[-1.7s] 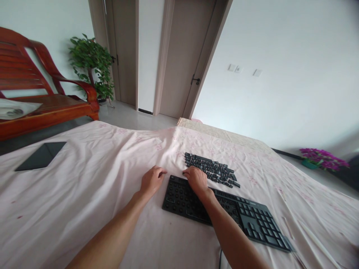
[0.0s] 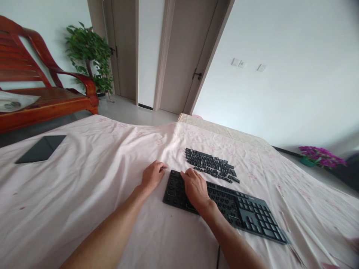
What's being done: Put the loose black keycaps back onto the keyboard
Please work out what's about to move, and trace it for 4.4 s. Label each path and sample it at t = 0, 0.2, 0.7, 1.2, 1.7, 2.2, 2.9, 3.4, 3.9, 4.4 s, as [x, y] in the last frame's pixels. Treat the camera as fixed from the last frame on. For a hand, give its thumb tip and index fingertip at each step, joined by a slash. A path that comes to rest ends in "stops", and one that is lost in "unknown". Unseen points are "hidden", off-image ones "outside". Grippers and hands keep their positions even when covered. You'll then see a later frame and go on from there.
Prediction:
small black keycap: hidden hidden hidden [196, 168] [196, 168] [196, 168] [193, 169] [190, 172] [189, 170] [186, 174]
right hand: [186, 178]/[182, 177] [185, 175]/[182, 179] [184, 174]/[181, 178] [185, 179]/[181, 178] [186, 181]/[181, 179] [202, 170]/[197, 167] [194, 169]/[194, 169] [194, 169]/[191, 168] [191, 170]/[189, 170] [190, 174]/[187, 173]

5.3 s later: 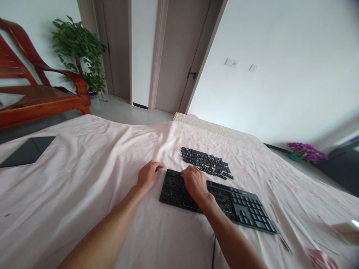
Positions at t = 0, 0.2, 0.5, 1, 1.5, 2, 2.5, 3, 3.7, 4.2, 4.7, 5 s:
small black keycap: hidden hidden [195, 167] [195, 167] [195, 167] [195, 167] [194, 169] [188, 170] [188, 170] [186, 175] stops
right hand: [183, 174]/[182, 177] [183, 174]/[182, 177] [184, 176]/[182, 179] [186, 182]/[181, 179] [189, 177]/[182, 173] [201, 169]/[197, 166] [194, 167]/[194, 169] [190, 169]/[189, 170] [190, 168]/[188, 170] [189, 174]/[187, 176] [188, 175]/[186, 178] [188, 176]/[187, 180]

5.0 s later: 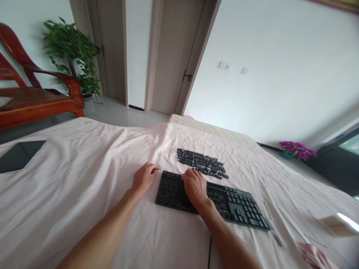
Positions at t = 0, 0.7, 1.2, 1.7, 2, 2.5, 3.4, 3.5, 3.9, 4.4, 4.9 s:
right hand: [184, 177]/[183, 181] [188, 183]/[182, 178] [197, 195]/[191, 184] [194, 196]/[188, 187] [195, 197]/[189, 188] [195, 197]/[189, 189] [195, 197]/[188, 189] [195, 196]/[187, 189] [202, 173]/[198, 169] [194, 168]/[194, 171] [191, 170]/[189, 170]

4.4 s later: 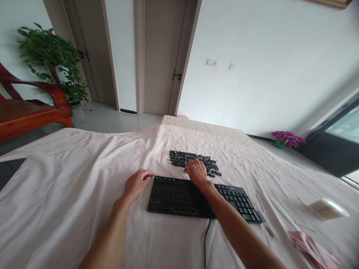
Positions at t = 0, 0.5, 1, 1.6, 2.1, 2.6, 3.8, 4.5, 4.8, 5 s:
small black keycap: [185, 171] [181, 174] [181, 173] [179, 179] [178, 180] [177, 181] hidden [178, 181] stops
right hand: [186, 170]/[186, 172] [183, 172]/[181, 172] [183, 173]/[181, 174] [182, 178]/[179, 178] [180, 181]/[178, 182] [180, 181]/[179, 185] [182, 186]/[178, 186] [182, 184]/[179, 185] [179, 181]/[177, 182] [179, 181]/[177, 182]

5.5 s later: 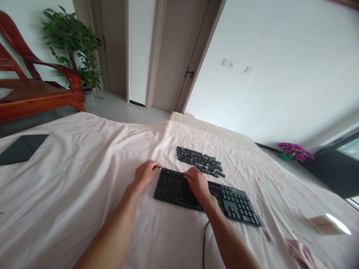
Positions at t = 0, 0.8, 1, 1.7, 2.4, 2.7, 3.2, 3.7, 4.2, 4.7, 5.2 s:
right hand: [186, 176]/[183, 174] [186, 175]/[183, 174] [186, 175]/[183, 175] [187, 180]/[182, 177] [195, 181]/[185, 174] [194, 180]/[185, 175] [198, 167]/[196, 168] [192, 169]/[192, 170] [195, 171]/[187, 170] [196, 169]/[192, 169] [194, 170]/[193, 171]

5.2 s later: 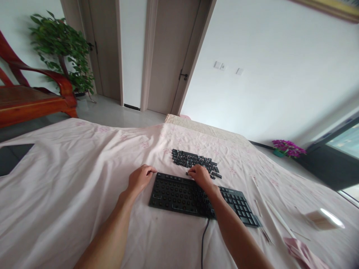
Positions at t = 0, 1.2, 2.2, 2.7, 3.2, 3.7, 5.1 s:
right hand: [190, 173]/[189, 174] [188, 174]/[188, 175] [189, 179]/[186, 178] [188, 180]/[185, 180] [188, 181]/[186, 185] [190, 188]/[183, 183] [191, 172]/[189, 172]

